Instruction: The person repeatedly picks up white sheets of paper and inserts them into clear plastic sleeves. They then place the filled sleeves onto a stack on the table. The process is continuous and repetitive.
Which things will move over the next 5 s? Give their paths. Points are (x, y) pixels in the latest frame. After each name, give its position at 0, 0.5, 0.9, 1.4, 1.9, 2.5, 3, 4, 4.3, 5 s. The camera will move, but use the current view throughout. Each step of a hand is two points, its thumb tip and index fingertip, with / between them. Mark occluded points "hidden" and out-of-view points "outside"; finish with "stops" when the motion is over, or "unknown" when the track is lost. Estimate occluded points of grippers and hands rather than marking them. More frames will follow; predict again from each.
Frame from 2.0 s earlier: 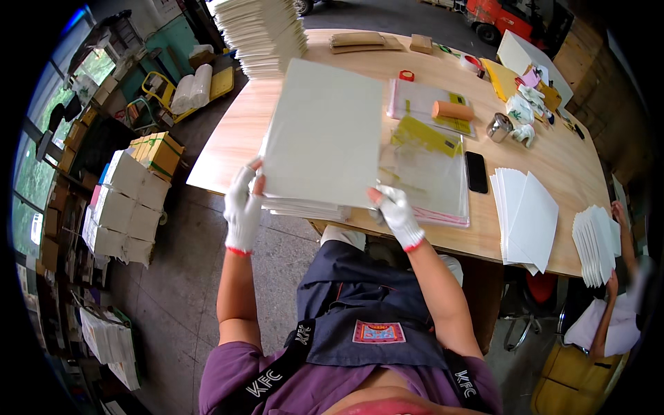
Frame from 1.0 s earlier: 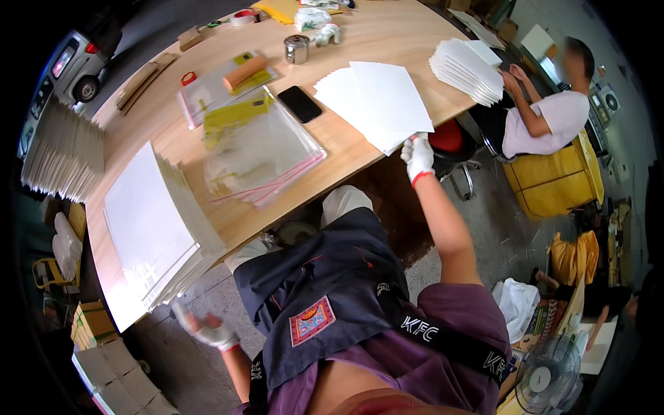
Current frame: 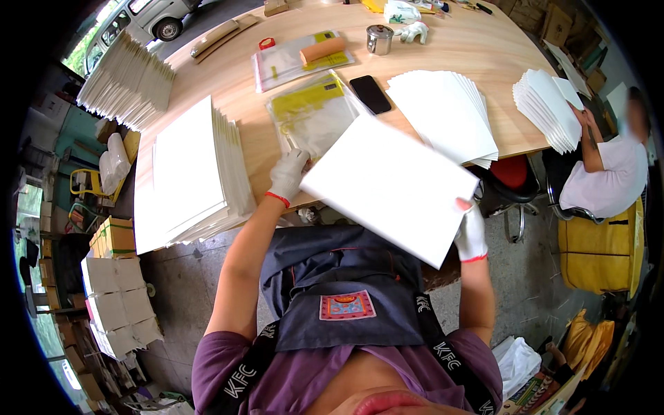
white paper sheet: (389, 189) (374, 204) (373, 198) (361, 200) (339, 169) (324, 151) (326, 155) (313, 164) (203, 160) (188, 169)
clear plastic sleeve: (316, 119) (324, 120) (321, 123) (316, 133) (337, 161) (328, 149) (329, 156) (315, 163) (205, 159) (188, 169)
left hand: (306, 172)/(309, 161) (298, 174)/(304, 162) (294, 167)/(307, 155) (312, 181)/(303, 167) (344, 214)/(350, 210) (306, 213)/(312, 212) (306, 220)/(309, 215) (284, 207)/(281, 195) (168, 228)/(165, 212) (303, 249)/(300, 229)
right hand: (459, 198)/(446, 187) (427, 226)/(420, 221) (422, 220)/(416, 217) (415, 225)/(408, 222) (378, 211)/(371, 207) (318, 214)/(318, 208) (462, 239)/(466, 236) (370, 193)/(369, 201) (273, 180)/(268, 181) (458, 176)/(455, 175)

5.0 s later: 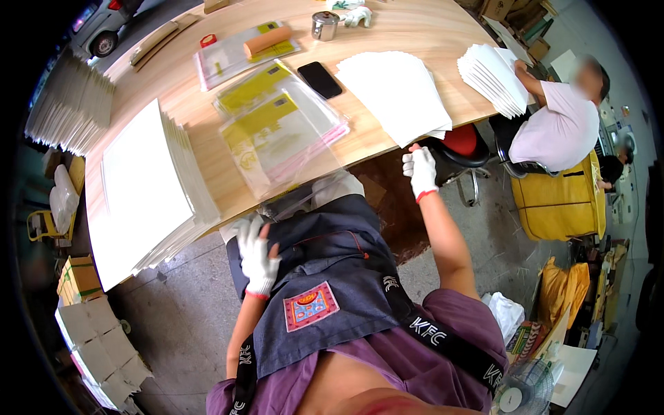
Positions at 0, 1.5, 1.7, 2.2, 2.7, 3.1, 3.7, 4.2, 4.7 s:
white paper sheet: (396, 96) (396, 96) (396, 96) (408, 110) (357, 197) (344, 184) (330, 188) (321, 188) (278, 145)
clear plastic sleeve: (280, 148) (277, 131) (279, 125) (280, 122) (279, 121) (274, 116) (266, 127) (280, 134) (282, 145)
thin adhesive backing strip: hidden (364, 188) (402, 204) hidden hidden hidden hidden hidden hidden
left hand: (274, 246)/(267, 226) (263, 181)/(267, 170) (264, 170)/(267, 162) (265, 170)/(268, 164) (262, 176)/(267, 165) (264, 169)/(271, 151) (272, 185)/(265, 161) (316, 185)/(321, 179) (290, 210)/(296, 206)
right hand: (416, 149)/(412, 149) (375, 193)/(376, 194) (410, 219)/(413, 212) (434, 141)/(430, 139) (407, 200)/(395, 191) (398, 195)/(389, 190) (393, 193)/(386, 190) (379, 202)/(372, 201) (305, 206)/(298, 206)

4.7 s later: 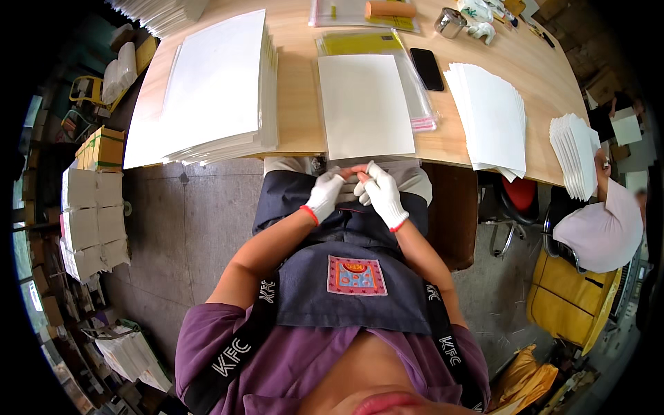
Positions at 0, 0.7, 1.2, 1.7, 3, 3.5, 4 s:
white paper sheet: (365, 107) (366, 109) (360, 113) (352, 117) (214, 72) stops
clear plastic sleeve: (365, 109) (365, 111) (360, 113) (352, 117) (214, 72) stops
clear plastic sleeve: hidden hidden hidden hidden (339, 132) (368, 92) (373, 78)
left hand: (343, 172)/(350, 172) (321, 168)/(324, 167) (319, 168)/(316, 167) (306, 156)/(304, 143) (311, 170)/(316, 164) (363, 153)/(375, 155) (181, 86)/(169, 78)
right hand: (361, 176)/(355, 173) (459, 241)/(461, 241) (393, 171)/(398, 162) (394, 165)/(392, 171) (365, 177)/(363, 182) (410, 181)/(399, 190) (261, 94)/(279, 91)

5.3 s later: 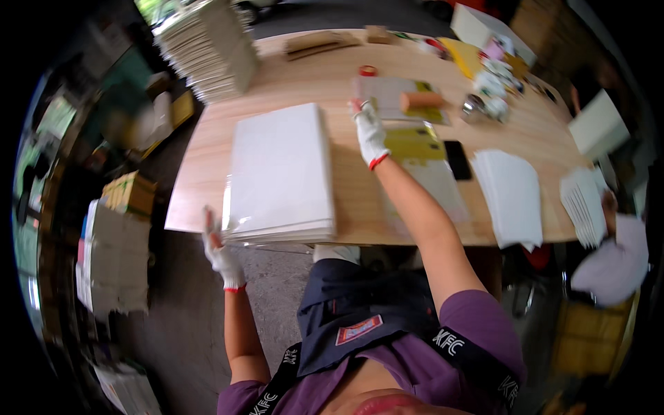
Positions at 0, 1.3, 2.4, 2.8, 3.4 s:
white paper sheet: (511, 197) (510, 217) (460, 257) (452, 259) (419, 205)
clear plastic sleeve: (423, 182) (423, 182) (426, 178) (416, 184) (418, 203)
left hand: (210, 234)/(208, 215) (401, 227)/(404, 212) (391, 210)/(403, 206) (410, 224)/(402, 210) (403, 260)/(407, 256)
right hand: (354, 108)/(349, 106) (513, 251)/(506, 251) (480, 285)/(475, 284) (471, 290)/(464, 292) (428, 260)/(418, 252)

